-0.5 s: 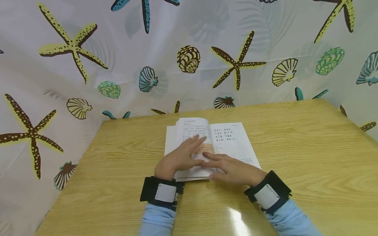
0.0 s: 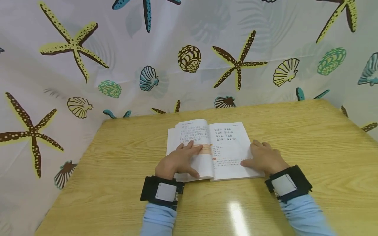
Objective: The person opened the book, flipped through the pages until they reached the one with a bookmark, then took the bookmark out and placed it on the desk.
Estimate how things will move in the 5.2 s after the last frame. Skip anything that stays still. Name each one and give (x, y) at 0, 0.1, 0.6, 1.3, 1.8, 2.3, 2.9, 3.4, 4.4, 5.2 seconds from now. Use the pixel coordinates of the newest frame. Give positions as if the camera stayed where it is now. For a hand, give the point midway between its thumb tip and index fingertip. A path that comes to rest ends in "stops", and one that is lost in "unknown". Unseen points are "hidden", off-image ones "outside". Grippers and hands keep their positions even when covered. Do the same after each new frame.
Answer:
left hand: (202, 159) (201, 159) (202, 158) (202, 157) (202, 158) (190, 138) (205, 156) unknown
right hand: (243, 154) (246, 155) (247, 155) (250, 150) (236, 141) (209, 164) (210, 164) (235, 156) (248, 145) unknown

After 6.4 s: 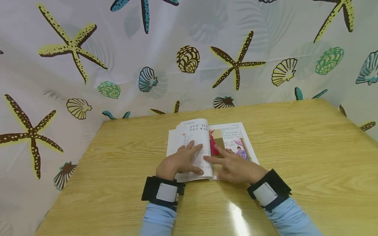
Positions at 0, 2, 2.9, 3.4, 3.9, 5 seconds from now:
yellow-covered children's book: (212, 150) (212, 151) (212, 151) (212, 151) (212, 150) (234, 150)
brown bookmark with red tassel: (218, 146) (255, 146) (267, 147) stops
right hand: (210, 162) (262, 154) (277, 155) (238, 156) (235, 160) (254, 135)

